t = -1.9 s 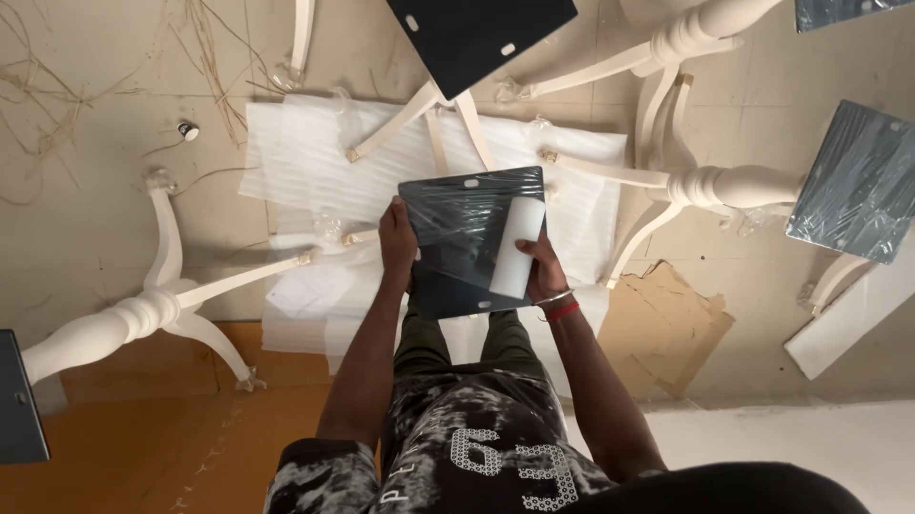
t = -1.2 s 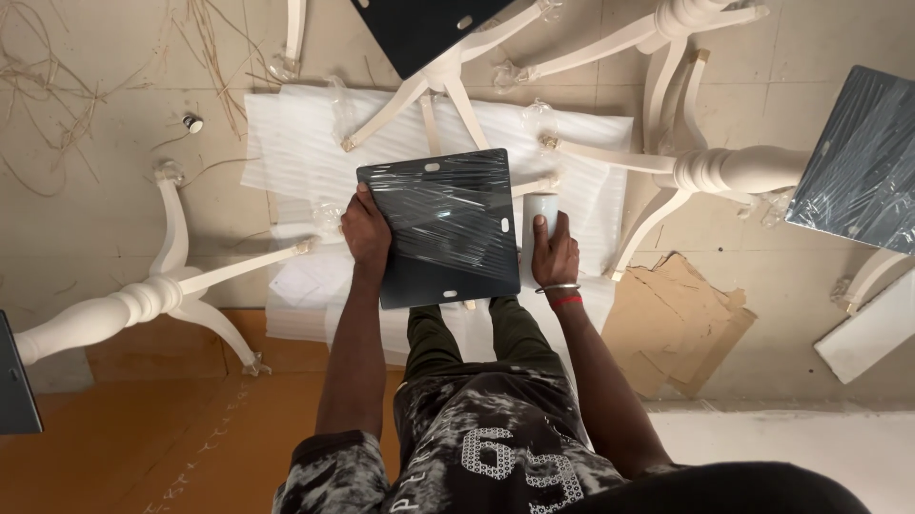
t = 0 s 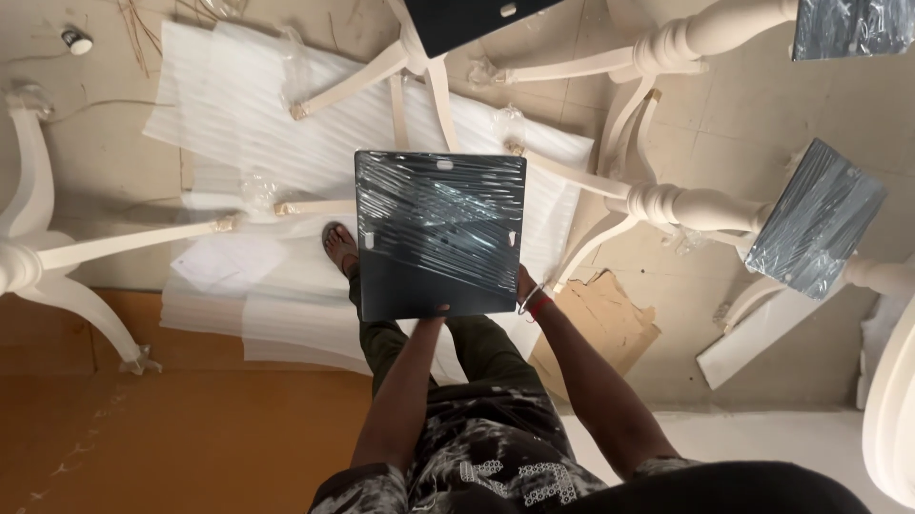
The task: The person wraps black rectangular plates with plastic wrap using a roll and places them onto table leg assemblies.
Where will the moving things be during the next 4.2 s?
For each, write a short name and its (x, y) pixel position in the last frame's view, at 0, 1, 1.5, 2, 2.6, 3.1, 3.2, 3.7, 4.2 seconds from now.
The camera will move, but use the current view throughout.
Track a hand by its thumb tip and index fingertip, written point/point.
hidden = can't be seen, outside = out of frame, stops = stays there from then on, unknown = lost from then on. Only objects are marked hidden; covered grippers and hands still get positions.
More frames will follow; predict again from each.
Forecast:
roll of clear plastic wrap: hidden hidden (352, 289) (307, 281) (353, 307) (475, 308) (474, 309) (506, 321) (536, 318)
left hand: (446, 255)/(460, 256) (379, 277)/(395, 270) (353, 254)/(348, 248) (300, 240)/(318, 240) (368, 269)/(363, 250) (356, 241)/(359, 249) (363, 242)/(368, 259) (365, 275)/(368, 277) (367, 277)/(372, 296)
right hand: (495, 253)/(479, 250) (535, 252)/(528, 248) (466, 242)/(471, 235) (455, 243)/(465, 236) (412, 303)/(410, 267) (444, 324)/(468, 281) (448, 326)/(467, 283) (487, 316)/(504, 283) (543, 287)/(538, 280)

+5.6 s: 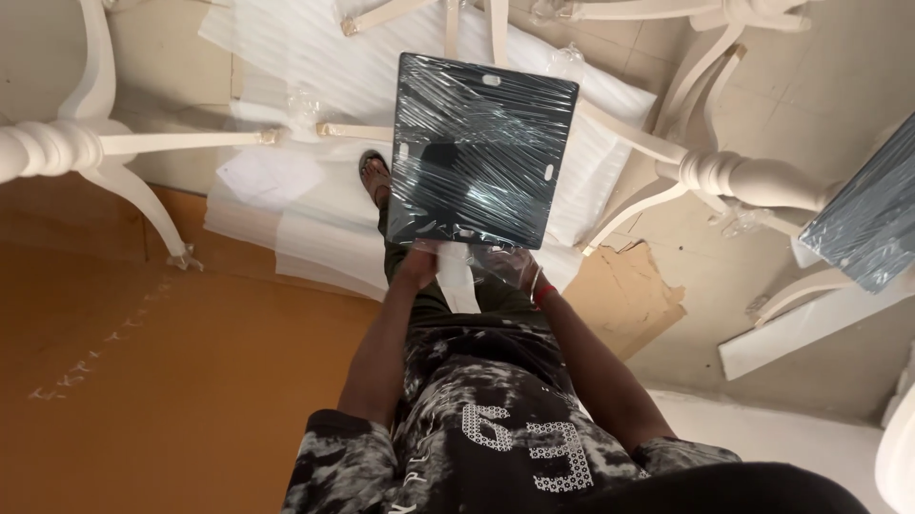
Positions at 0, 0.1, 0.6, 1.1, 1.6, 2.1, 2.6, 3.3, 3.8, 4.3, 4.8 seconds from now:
roll of clear plastic wrap: (453, 266) (429, 253) (389, 227) (360, 204) (434, 220) (476, 226) (488, 227) (790, 364) (694, 302) (729, 297) (709, 291)
left hand: (449, 250)/(456, 233) (425, 232)/(440, 227) (395, 209)/(405, 212) (356, 175)/(373, 185) (401, 200)/(396, 175) (447, 179)/(448, 174) (454, 170)/(452, 167) (486, 171)/(457, 136) (440, 210)/(397, 195) (405, 225)/(374, 228) (484, 215)/(508, 190)
right hand: (492, 255)/(483, 249) (503, 247)/(497, 254) (567, 233)/(563, 229) (535, 191)/(541, 186) (406, 180)/(410, 147) (457, 187)/(460, 167) (494, 189)/(497, 176) (839, 355)/(842, 347) (731, 281)/(733, 275) (762, 275)/(764, 267) (740, 263)/(742, 257)

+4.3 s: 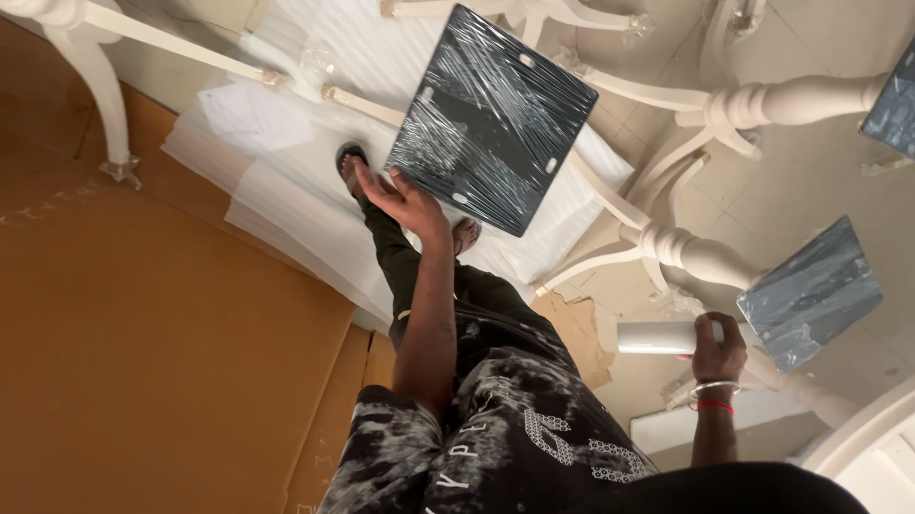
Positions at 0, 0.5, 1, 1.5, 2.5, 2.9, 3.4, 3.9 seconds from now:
roll of clear plastic wrap: (669, 337) (654, 326) (642, 318) (617, 324) (610, 309) (610, 312) (596, 318) (603, 295)
left hand: (395, 170)/(361, 167) (470, 195)/(498, 180) (536, 247)/(537, 222) (510, 195)/(472, 130) (485, 178)/(467, 122) (509, 239)/(537, 189) (578, 119)/(585, 84) (494, 17)/(470, 34)
right hand: (702, 321)/(704, 316) (686, 304)/(688, 301) (674, 296)/(675, 294) (646, 300)/(645, 298) (643, 291)/(641, 289) (644, 292)/(643, 291) (634, 303)/(632, 301) (645, 281)/(643, 278)

